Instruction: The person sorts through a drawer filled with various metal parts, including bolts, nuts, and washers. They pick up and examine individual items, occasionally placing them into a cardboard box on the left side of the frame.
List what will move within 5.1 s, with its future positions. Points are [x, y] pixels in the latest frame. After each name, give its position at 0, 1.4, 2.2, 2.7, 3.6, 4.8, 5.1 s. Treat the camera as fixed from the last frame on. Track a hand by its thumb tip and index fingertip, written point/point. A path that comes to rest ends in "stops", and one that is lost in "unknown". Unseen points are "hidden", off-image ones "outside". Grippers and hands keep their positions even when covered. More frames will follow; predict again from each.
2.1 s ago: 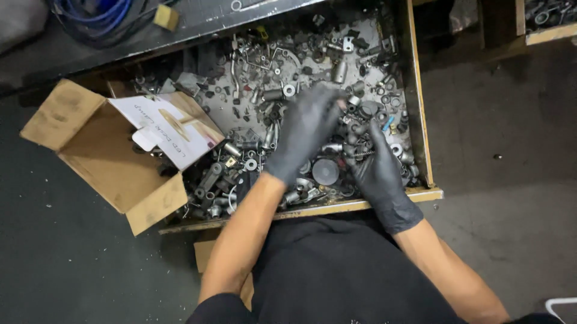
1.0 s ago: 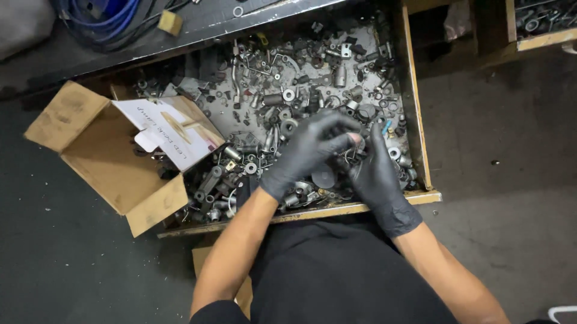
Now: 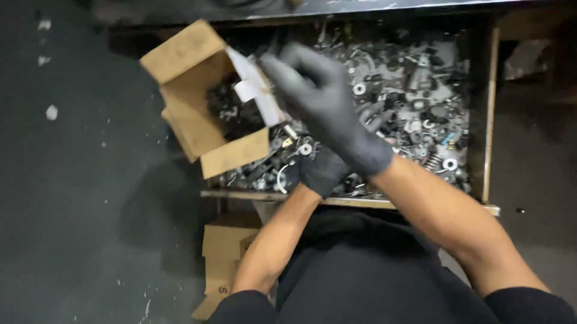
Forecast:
small metal ring: hidden hidden hidden hidden hidden [431, 145] [397, 102]
left hand: [360, 134]/[365, 106] [425, 117]/[430, 112] [440, 118]/[437, 122] [421, 102]/[438, 103] [403, 126]/[404, 103] [428, 95]/[430, 90] [409, 105]/[419, 93]
right hand: [269, 65]/[281, 96] [433, 151]/[432, 137] [488, 146]/[474, 140] [477, 147]/[462, 142] [464, 131]/[446, 137] [454, 126]/[429, 121] [446, 104]/[427, 105]

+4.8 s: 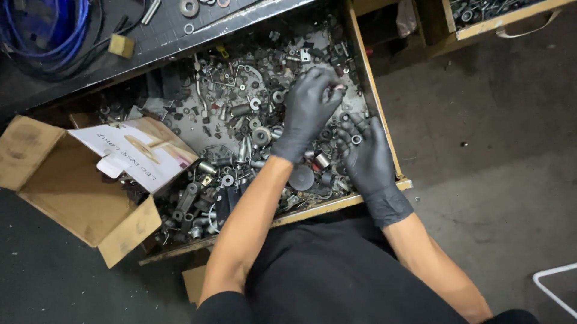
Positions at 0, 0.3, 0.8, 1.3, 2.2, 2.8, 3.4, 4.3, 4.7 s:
small metal ring: [356, 140] [299, 113] [303, 110] stops
round dark rubber piece: hidden hidden hidden [288, 127] [115, 151] hidden hidden hidden hidden
large thick metal washer: [261, 137] [261, 137] [261, 137] [261, 137] [261, 137] [261, 137] [261, 137] [250, 145] [245, 150]
left hand: [340, 90]/[341, 85] [312, 113]/[319, 100] [291, 148]/[296, 131] [294, 136]/[290, 119] [160, 184]/[139, 174] [282, 139]/[287, 126] [188, 120]/[191, 106] [222, 137]/[227, 129] [238, 165]/[234, 145]
right hand: [372, 116]/[350, 115] [355, 98]/[338, 104] [313, 138]/[310, 126] [285, 133]/[282, 119] [343, 107]/[338, 84] [370, 113]/[359, 101] [362, 117]/[348, 110] [339, 120]/[328, 123] [336, 120]/[324, 124]

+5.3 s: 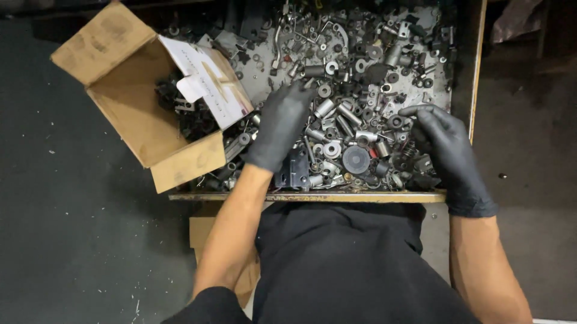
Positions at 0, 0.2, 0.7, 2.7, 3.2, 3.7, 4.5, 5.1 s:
short metal bushing: hidden hidden [333, 102] [538, 139] [517, 134] [535, 123] [445, 161] [437, 153]
long steel bolt: hidden hidden hidden hidden hidden outside [423, 158] [413, 153]
left hand: [303, 104]/[318, 96] [305, 93]/[312, 91] [333, 112]/[334, 88] outside outside outside [409, 161]/[409, 168] [411, 163]/[416, 151]
right hand: [419, 111]/[403, 115] [420, 112]/[401, 110] [402, 118]/[392, 113] [551, 139]/[525, 132] [524, 126]/[507, 124] [531, 128]/[531, 121] [429, 164]/[447, 153] [428, 156]/[425, 144]

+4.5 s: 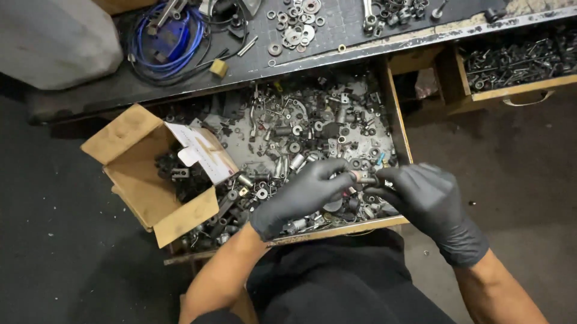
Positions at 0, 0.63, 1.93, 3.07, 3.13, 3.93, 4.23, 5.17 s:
short metal bushing: [379, 179] [375, 177] [377, 179] [375, 178] [375, 180] [329, 190] hidden hidden
long steel bolt: [362, 179] [353, 176] [363, 180] [371, 174] [370, 177] [320, 190] [270, 189] hidden
left hand: [352, 183]/[356, 189] [353, 183]/[355, 175] [362, 187]/[362, 181] [375, 172]/[360, 201] [380, 173]/[369, 198] [320, 192]/[321, 191] [265, 181]/[279, 186] [460, 3]/outside
right hand: [369, 184]/[377, 173] [369, 179]/[366, 172] [376, 182]/[368, 179] [376, 192]/[373, 171] [376, 194]/[373, 171] [331, 193]/[332, 198] [298, 210]/[298, 195] [388, 171]/[381, 156]

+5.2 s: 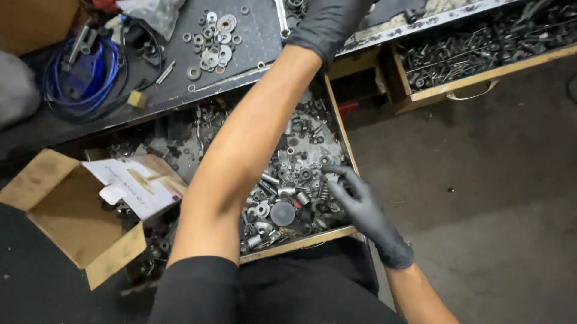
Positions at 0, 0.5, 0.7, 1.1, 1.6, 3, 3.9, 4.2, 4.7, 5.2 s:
right hand: [329, 183]/[321, 167] [359, 158]/[343, 150] [358, 151]/[340, 151] [348, 147]/[332, 145] [347, 145]/[329, 147] [268, 101]/[247, 75] [277, 138]/[278, 122] [289, 137]/[284, 119] [280, 130]/[275, 121] [289, 110]/[288, 97]

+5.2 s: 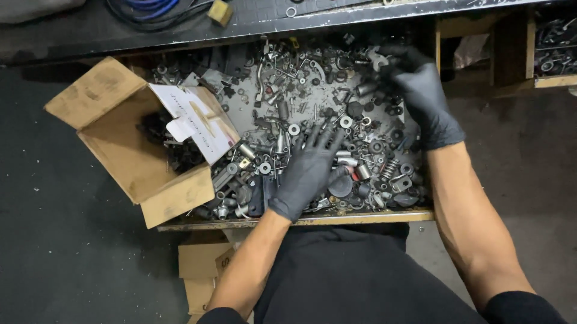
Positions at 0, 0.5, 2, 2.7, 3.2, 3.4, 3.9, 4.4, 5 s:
small black clip: hidden hidden [354, 111] [323, 114] [204, 181] hidden hidden hidden hidden
black plastic fitting: hidden hidden hidden hidden hidden hidden [344, 117] [328, 111] [328, 111]
left hand: [351, 171]/[345, 130] [361, 215]/[362, 185] [349, 132]/[354, 111] [332, 121]/[333, 116] [221, 180]/[205, 176] [168, 161]/[133, 144] [303, 168]/[308, 152] [340, 188]/[341, 154] [315, 184]/[315, 164]
right hand: [381, 69]/[383, 53] [349, 114]/[329, 97] [369, 129]/[359, 116] [386, 119]/[368, 103] [396, 82]/[393, 78] [381, 100]/[371, 93] [351, 130]/[345, 131] [383, 135]/[380, 122] [335, 134]/[333, 119]

